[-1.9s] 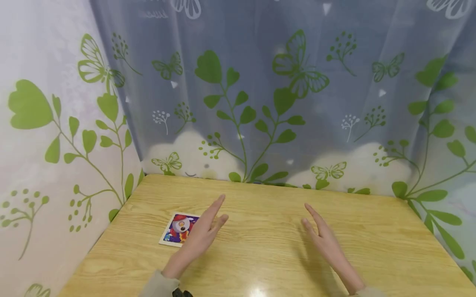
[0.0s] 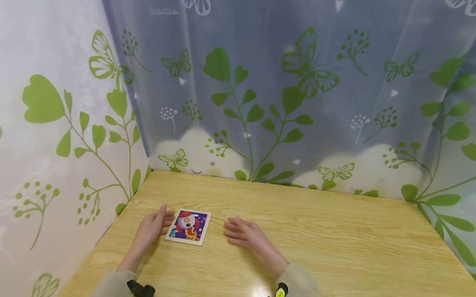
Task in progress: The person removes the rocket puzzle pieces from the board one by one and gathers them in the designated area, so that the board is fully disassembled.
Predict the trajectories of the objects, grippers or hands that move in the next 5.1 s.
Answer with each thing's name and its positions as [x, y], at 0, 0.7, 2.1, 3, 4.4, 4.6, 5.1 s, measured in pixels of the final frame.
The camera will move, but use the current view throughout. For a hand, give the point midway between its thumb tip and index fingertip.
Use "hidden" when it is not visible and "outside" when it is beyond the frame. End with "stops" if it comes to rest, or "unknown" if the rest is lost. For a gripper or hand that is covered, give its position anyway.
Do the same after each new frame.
wooden rocket puzzle board: [188, 227] [200, 229] [221, 231] [232, 233] [251, 236] [254, 236] [262, 237]
red corner puzzle piece: [184, 214] [195, 217] [214, 218] [225, 220] [243, 222] [246, 222] [253, 224]
white and purple puzzle piece: [193, 216] [205, 219] [224, 220] [235, 222] [253, 224] [256, 224] [263, 226]
purple corner puzzle piece: [202, 218] [214, 220] [232, 222] [244, 223] [262, 226] [265, 226] [272, 228]
left hand: [174, 205] [184, 208] [201, 208] [211, 211] [230, 213] [232, 213] [240, 215]
right hand: [233, 215] [229, 216] [247, 217] [259, 219] [278, 221] [280, 222] [288, 223]

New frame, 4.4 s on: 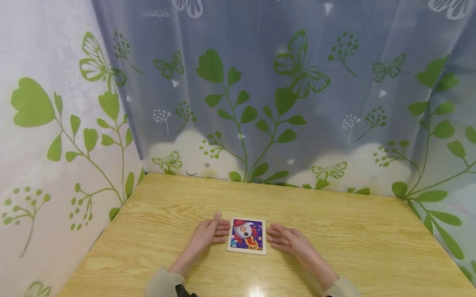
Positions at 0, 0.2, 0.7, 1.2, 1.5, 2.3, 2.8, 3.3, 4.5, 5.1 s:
wooden rocket puzzle board: [247, 236] [250, 236] [257, 237] [265, 239] [269, 240] stops
red corner puzzle piece: [239, 223] [242, 223] [248, 224] [255, 226] [258, 227] stops
white and purple puzzle piece: [248, 224] [251, 224] [258, 226] [265, 228] [268, 228] stops
purple corner puzzle piece: [257, 226] [260, 226] [268, 227] [275, 229] [278, 230] stops
left hand: [225, 214] [227, 214] [235, 216] [242, 217] [245, 218] [245, 219] [245, 219] [243, 215] [256, 212] [257, 218]
right hand: [273, 221] [275, 221] [283, 223] [290, 224] [293, 225] [294, 226] [294, 219] [272, 230] [264, 246] [264, 246]

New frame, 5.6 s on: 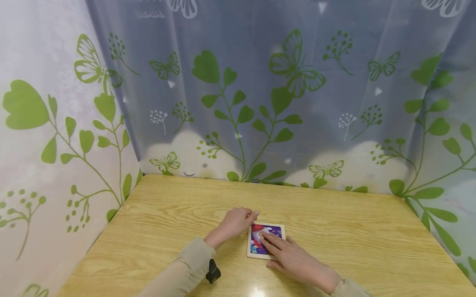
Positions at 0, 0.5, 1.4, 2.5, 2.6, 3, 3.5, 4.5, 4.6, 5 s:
red corner puzzle piece: [257, 227] [258, 226] [258, 225] [209, 217] [205, 217] [189, 215] [177, 217] stops
left hand: [256, 213] [256, 209] [255, 219] [208, 210] [203, 210] [189, 209] [179, 209] [178, 203] [181, 201] [199, 200]

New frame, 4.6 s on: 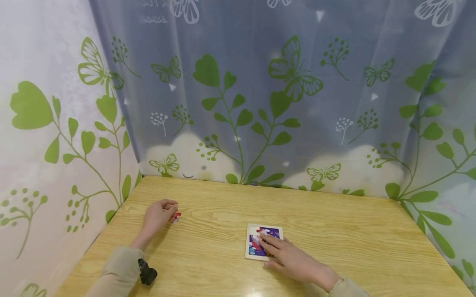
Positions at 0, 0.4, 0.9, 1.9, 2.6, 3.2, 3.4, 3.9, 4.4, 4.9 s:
left hand: [181, 202] [198, 202] [222, 205] [254, 217] [257, 220] [257, 221] [258, 220] [260, 225] stops

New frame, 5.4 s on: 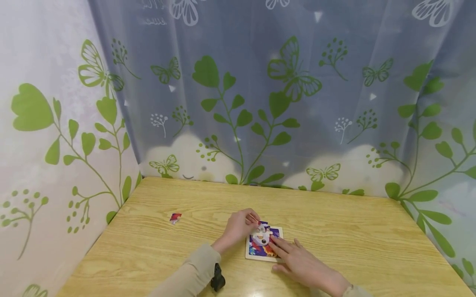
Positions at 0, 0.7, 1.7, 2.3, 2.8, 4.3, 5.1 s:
white and purple puzzle piece: [263, 225] [245, 218] [201, 214] [198, 215] stops
left hand: [257, 219] [240, 212] [200, 208] [197, 211] [197, 212] [250, 211] [268, 223]

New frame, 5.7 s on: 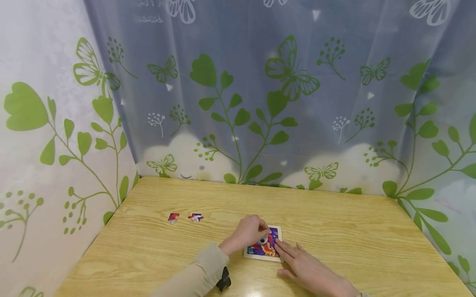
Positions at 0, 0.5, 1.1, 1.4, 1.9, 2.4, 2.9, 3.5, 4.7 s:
purple corner puzzle piece: [274, 232] [274, 232] [274, 232] [274, 231] [274, 231] [268, 225] [250, 219] [221, 214] [222, 220]
left hand: [268, 227] [268, 230] [269, 228] [269, 223] [269, 222] [263, 216] [246, 210] [219, 206] [224, 208]

